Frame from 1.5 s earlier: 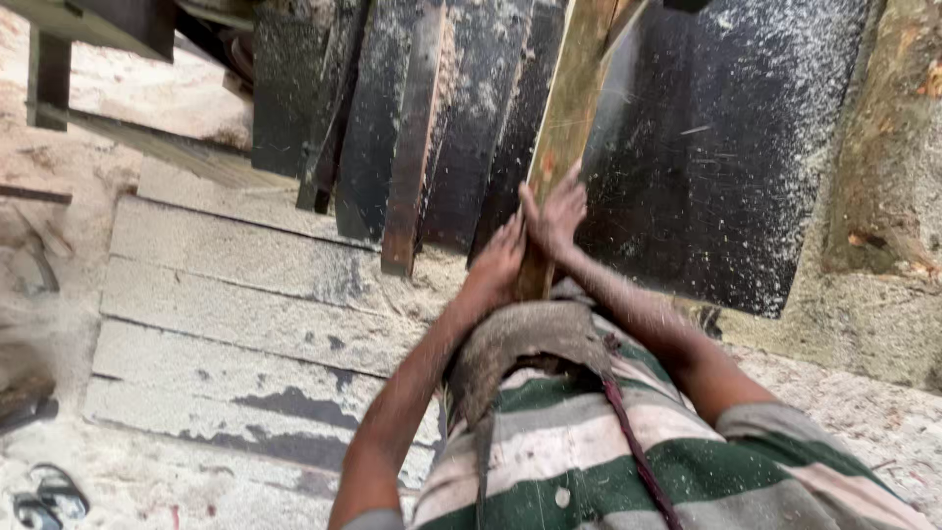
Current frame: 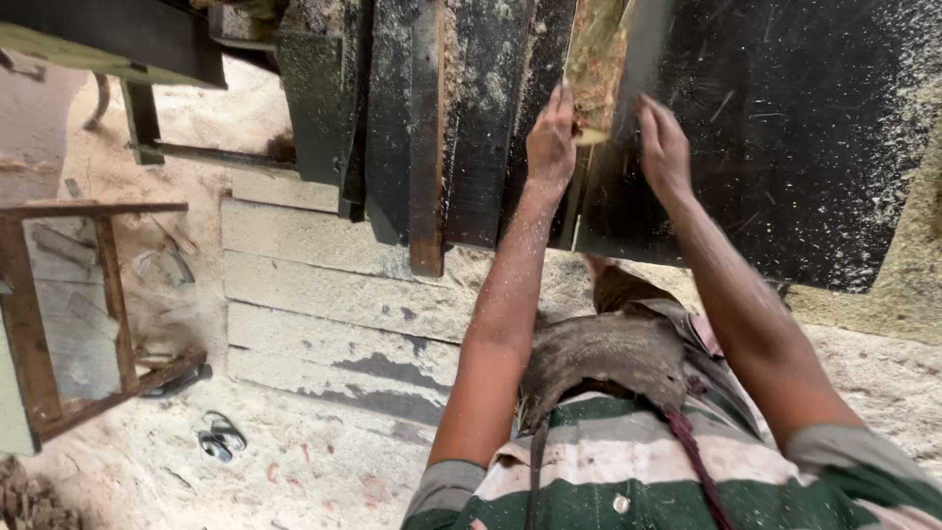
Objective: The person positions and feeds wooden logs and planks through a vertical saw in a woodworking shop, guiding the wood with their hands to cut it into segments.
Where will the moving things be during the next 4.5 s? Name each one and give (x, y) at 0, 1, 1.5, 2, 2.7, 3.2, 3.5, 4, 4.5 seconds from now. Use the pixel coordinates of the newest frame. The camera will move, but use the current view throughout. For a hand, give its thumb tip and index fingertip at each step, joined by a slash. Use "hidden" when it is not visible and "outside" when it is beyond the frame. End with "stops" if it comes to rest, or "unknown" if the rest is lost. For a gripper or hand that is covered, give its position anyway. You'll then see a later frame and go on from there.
rough bark log with orange knots: (930, 236) (930, 236) outside outside (709, 267) (641, 257) (655, 258) (654, 257) (661, 253)
left hand: (560, 113)/(564, 79) (545, 335)/(537, 326) (503, 382)/(498, 380) (573, 284)/(563, 264) (658, 366)/(603, 321) (634, 402)/(615, 363) (644, 396)/(605, 340) (648, 399)/(582, 325) (644, 397)/(573, 320)
right hand: (650, 114)/(645, 97) (886, 236)/outside (892, 215)/outside (775, 246)/(764, 208) (620, 401)/(667, 343) (621, 428)/(651, 368) (622, 416)/(652, 364) (618, 417)/(658, 358) (621, 415)/(663, 358)

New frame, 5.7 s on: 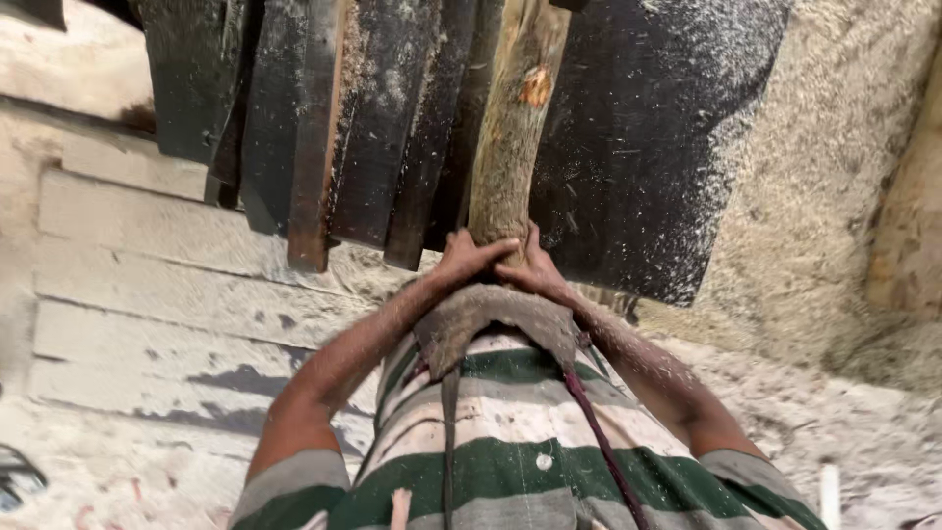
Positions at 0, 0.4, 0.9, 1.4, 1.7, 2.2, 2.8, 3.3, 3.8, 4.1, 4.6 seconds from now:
rough bark log with orange knots: (518, 118) (500, 75) (498, 51) (502, 32) outside outside outside (583, 167) (501, 246) (476, 254) (467, 231)
left hand: (515, 243)/(471, 239) (532, 164)/(495, 171) (522, 127)/(510, 156) (539, 110)/(554, 133) (508, 159)/(513, 194) (436, 246)/(434, 254) (446, 310)/(437, 309) (441, 325)/(433, 321) (478, 410)/(449, 353) (451, 469)/(426, 400) (452, 410)/(420, 357)
right hand: (494, 264)/(529, 212) (517, 188)/(549, 148) (530, 134)/(564, 114) (571, 70)/(559, 90) outside (454, 160)/(453, 123) (571, 204)/(561, 198) (550, 167)/(619, 124) (497, 306)/(546, 268) (478, 358)/(508, 330) (474, 310)/(504, 286)

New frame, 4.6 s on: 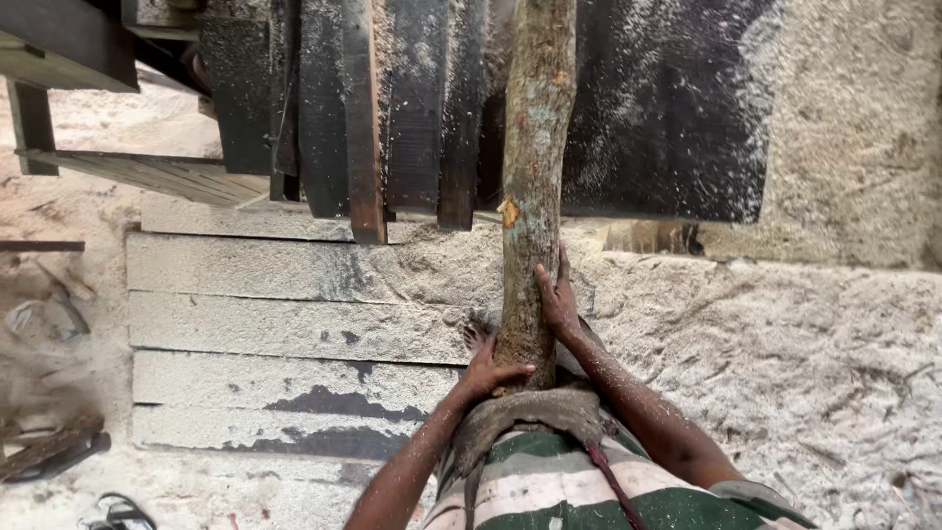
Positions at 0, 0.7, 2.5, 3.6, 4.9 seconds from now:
rough bark log with orange knots: (536, 184) (496, 112) hidden (573, 97) (493, 135)
left hand: (533, 370)/(492, 325) (513, 274)/(465, 246) (424, 372)/(412, 371) (468, 285)/(456, 283) (498, 323)/(443, 281)
right hand: (541, 271)/(565, 244) (526, 167)/(538, 162) unknown

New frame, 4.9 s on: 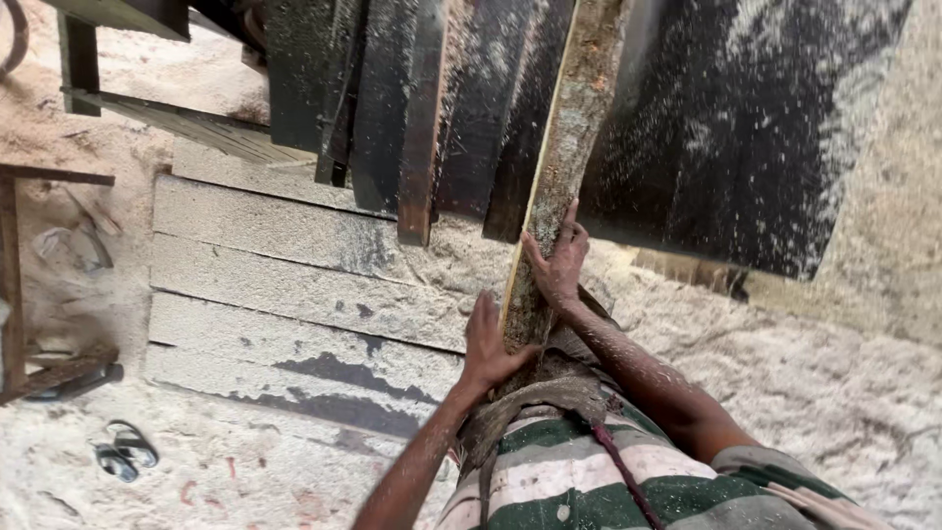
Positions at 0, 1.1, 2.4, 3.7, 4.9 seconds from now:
rough bark log with orange knots: (567, 169) (573, 85) (545, 3) (545, 3) hidden
smooth pale tan log: hidden hidden hidden (911, 129) (826, 146)
left hand: (537, 346)/(489, 297) (546, 245)/(538, 197) (516, 224)/(501, 198) (549, 355)/(538, 353) (536, 318)/(521, 319)
right hand: (526, 237)/(579, 204) (549, 175)/(566, 154) (642, 183)/(681, 145) (802, 195)/(897, 184) (769, 244)/(780, 236)

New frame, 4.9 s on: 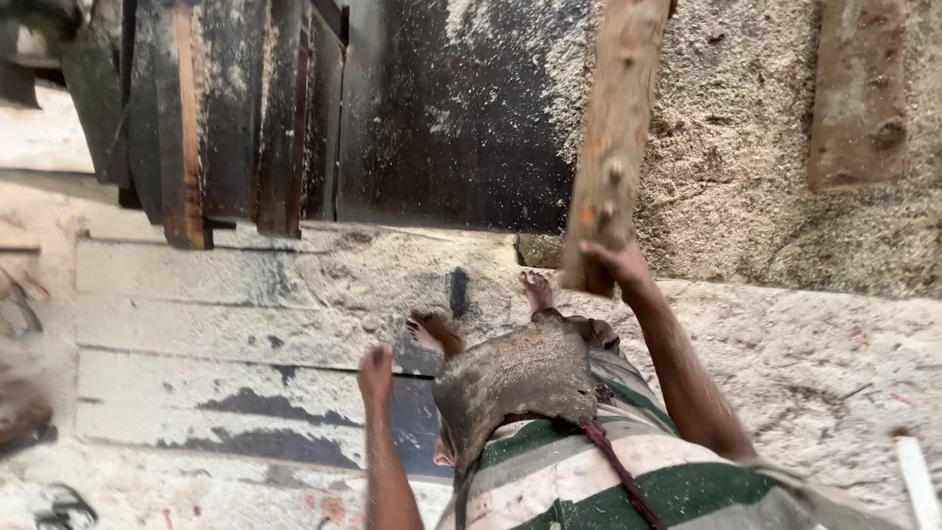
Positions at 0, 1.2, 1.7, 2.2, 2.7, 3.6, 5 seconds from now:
smooth pale tan log: (615, 140) (469, 167) (342, 186) (354, 211) (422, 220) (408, 191) (376, 49)
left hand: (391, 341)/(383, 344) (465, 317)/(469, 284) (395, 320)/(333, 293) (371, 356)/(378, 306) (422, 377)/(419, 337) (420, 350)/(417, 324) (407, 151)/(371, 135)
right hand: (579, 241)/(601, 230) (457, 251)/(521, 218) (400, 275)/(415, 253) (381, 291)/(402, 273) (408, 328)/(467, 290) (398, 300)/(450, 260) (364, 88)/(416, 47)

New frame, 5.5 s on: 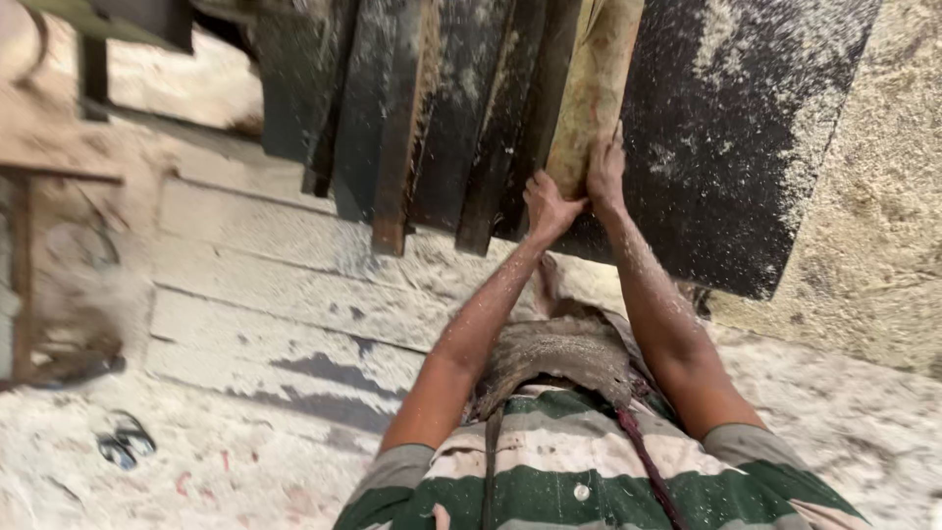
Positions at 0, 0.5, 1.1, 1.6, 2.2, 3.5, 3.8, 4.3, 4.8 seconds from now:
smooth pale tan log: (595, 88) (605, 77) (603, 84) (599, 42) outside (587, 271) (516, 320) (500, 291) (498, 243)
left hand: (590, 206)/(538, 174) (599, 180)/(548, 148) (574, 228)/(537, 194) (469, 334)/(461, 330) (479, 406)/(469, 406) (464, 392)/(452, 366) (491, 458)/(470, 386) (476, 436)/(453, 367) (486, 369)/(453, 297)
right hand: (596, 139)/(623, 124) (623, 104)/(642, 92) (641, 53)/(659, 37) outside (613, 249)/(632, 215) (554, 284)/(626, 267) (500, 377)/(550, 344) (500, 349)/(526, 326) (505, 290)/(527, 269)

